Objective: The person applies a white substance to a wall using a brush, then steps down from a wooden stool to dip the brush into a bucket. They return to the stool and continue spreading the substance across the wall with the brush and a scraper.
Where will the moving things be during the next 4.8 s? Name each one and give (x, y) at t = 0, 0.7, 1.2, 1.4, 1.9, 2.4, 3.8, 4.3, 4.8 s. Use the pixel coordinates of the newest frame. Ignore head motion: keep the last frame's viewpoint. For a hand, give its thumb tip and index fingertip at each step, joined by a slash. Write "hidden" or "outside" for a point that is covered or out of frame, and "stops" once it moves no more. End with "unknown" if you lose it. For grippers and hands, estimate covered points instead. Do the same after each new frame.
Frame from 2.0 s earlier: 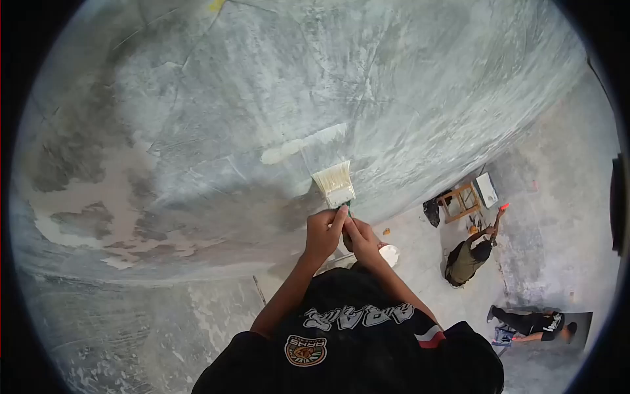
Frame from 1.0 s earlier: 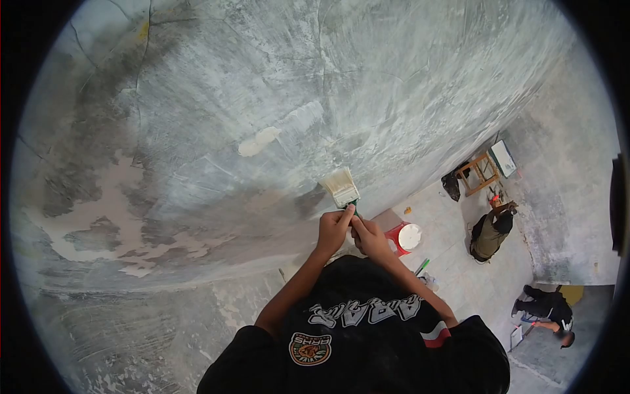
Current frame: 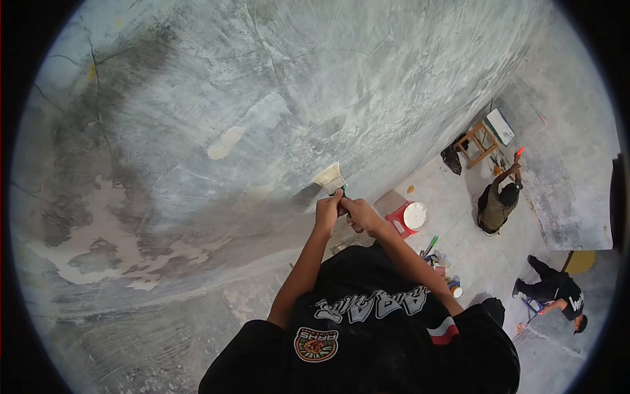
paintbrush with green handle: (335, 184) (284, 146) (329, 187) (339, 193) (310, 174) (334, 193) (348, 188) (326, 177) (297, 134)
left hand: (339, 188)/(347, 202) (292, 162)/(315, 173) (336, 193)/(344, 202) (344, 197)/(350, 207) (314, 182)/(330, 192) (337, 197)/(344, 204) (350, 196)/(355, 202) (325, 182)/(336, 188) (305, 149)/(319, 158)
right hand: (344, 198)/(341, 214) (308, 178)/(314, 210) (341, 199)/(338, 209) (345, 203)/(344, 213) (325, 197)/(320, 202) (345, 203)/(339, 210) (352, 200)/(346, 208) (336, 190)/(334, 201) (323, 160)/(315, 184)

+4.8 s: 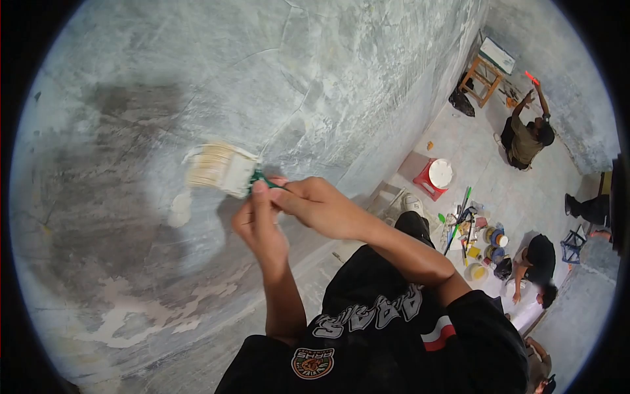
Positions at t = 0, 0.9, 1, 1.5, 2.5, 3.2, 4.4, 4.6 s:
paintbrush with green handle: (240, 173) (355, 179) (344, 178) (235, 162) (357, 176) (245, 161) (259, 189) (212, 188)
left hand: (254, 186)/(278, 186) (356, 182)/(361, 186) (346, 182)/(353, 186) (245, 171)/(274, 169) (356, 178)/(361, 182) (258, 171)/(285, 173) (268, 200)/(293, 197) (224, 205)/(255, 188)
right hand: (274, 193)/(281, 217) (357, 192)/(364, 203) (353, 189)/(357, 200) (271, 186)/(286, 208) (363, 188)/(366, 196) (282, 187)/(291, 201) (283, 213)/(295, 233) (249, 218)/(268, 243)

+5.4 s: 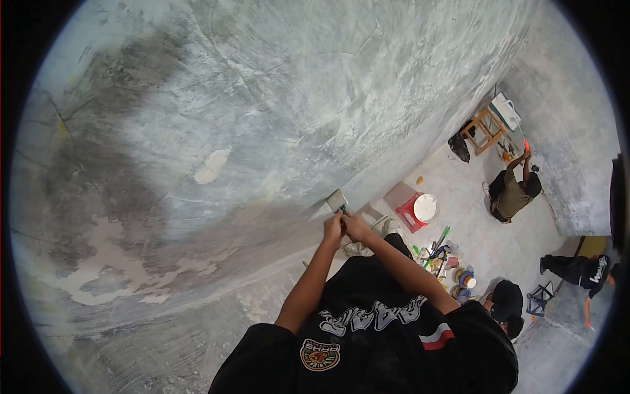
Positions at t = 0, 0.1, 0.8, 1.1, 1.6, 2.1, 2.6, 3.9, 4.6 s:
paintbrush with green handle: (340, 204) (331, 199) (281, 197) (323, 200) (363, 218) (388, 215) (415, 225) (422, 214) (419, 217)
left hand: (339, 209)/(345, 216) (331, 205)/(339, 210) (289, 211)/(301, 203) (331, 208)/(338, 208) (368, 233)/(364, 238) (364, 244)/(360, 248) (385, 236)/(384, 237) (403, 219)/(401, 216) (404, 219)/(401, 216)
right hand: (340, 216)/(341, 223) (334, 212)/(333, 224) (307, 213)/(305, 219) (339, 210)/(336, 214) (365, 222)/(367, 232) (388, 221)/(385, 232) (414, 230)/(413, 238) (424, 216)/(425, 219) (417, 224)/(420, 220)

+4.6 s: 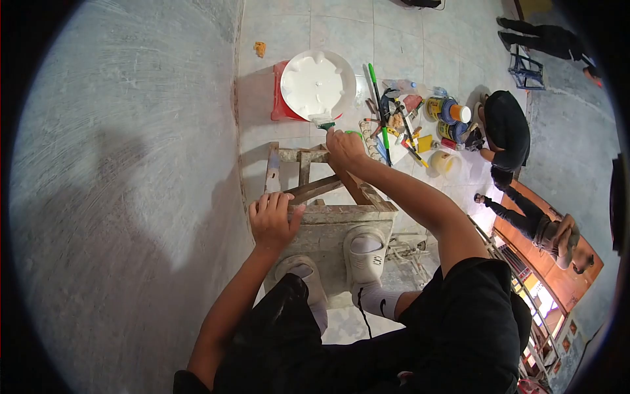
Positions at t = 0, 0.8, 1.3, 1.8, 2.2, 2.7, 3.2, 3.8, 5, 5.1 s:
paintbrush with green handle: (324, 123) (329, 118) (335, 122) (340, 128) (344, 130) (402, 120) hidden hidden hidden hidden
left hand: (302, 205)/(290, 199) (298, 207)/(287, 204) (299, 207)/(286, 205) (299, 206)/(287, 206) (297, 207)/(286, 205) (313, 261)/(290, 233) unknown
right hand: (336, 144)/(332, 129) (347, 127)/(351, 123) (348, 134)/(350, 146) (350, 139)/(353, 152) (355, 138)/(359, 153) (454, 173)/(449, 193) unknown

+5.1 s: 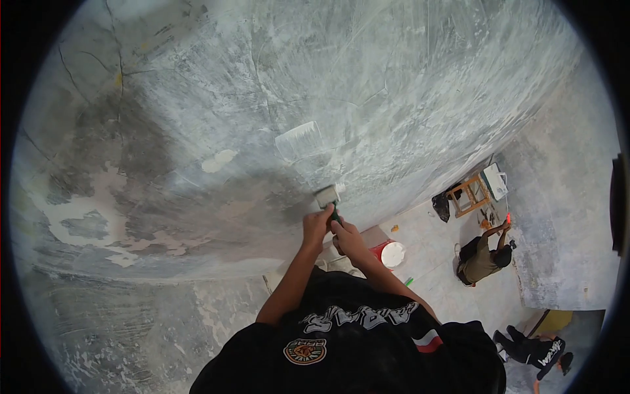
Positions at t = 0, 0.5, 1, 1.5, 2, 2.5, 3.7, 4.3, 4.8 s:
paintbrush with green handle: (329, 202) (307, 161) (339, 215) (323, 189) (336, 202) (348, 219) (350, 217) (304, 156) (335, 222)
left hand: (331, 205)/(335, 214) (315, 176)/(325, 186) (342, 218)/(341, 227) (330, 204)/(337, 206) (342, 208)/(344, 215) (348, 224)/(351, 230) (351, 227)/(353, 233) (311, 174)/(317, 175) (339, 227)/(340, 236)
right hand: (334, 220)/(331, 230) (322, 205)/(317, 225) (343, 228)/(342, 236) (339, 222)/(332, 232) (343, 220)/(339, 226) (350, 233)/(347, 240) (357, 231)/(353, 236) (323, 194)/(317, 206) (341, 234)/(340, 243)

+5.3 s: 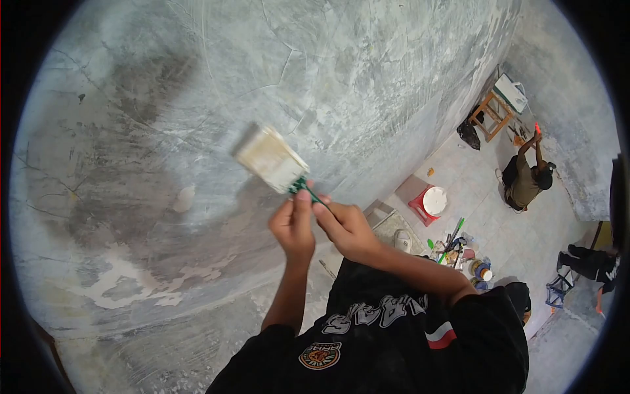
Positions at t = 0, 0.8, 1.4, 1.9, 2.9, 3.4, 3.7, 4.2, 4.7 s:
paintbrush with green handle: (287, 174) (361, 192) (347, 177) (287, 137) (339, 150) (371, 177) (353, 166) (313, 132) (354, 156)
left hand: (302, 192)/(312, 185) (364, 196)/(369, 200) (345, 185)/(353, 183) (290, 155)/(301, 143) (348, 157)/(355, 160) (375, 183)/(377, 195) (365, 178)/(373, 181) (320, 143)/(342, 148) (358, 163)/(371, 170)
right hand: (318, 208)/(321, 223) (368, 200)/(371, 212) (350, 188)/(352, 191) (314, 174)/(311, 173) (357, 169)/(361, 186) (375, 194)/(376, 204) (379, 191)/(371, 194) (340, 157)/(343, 157) (369, 175)/(370, 179)

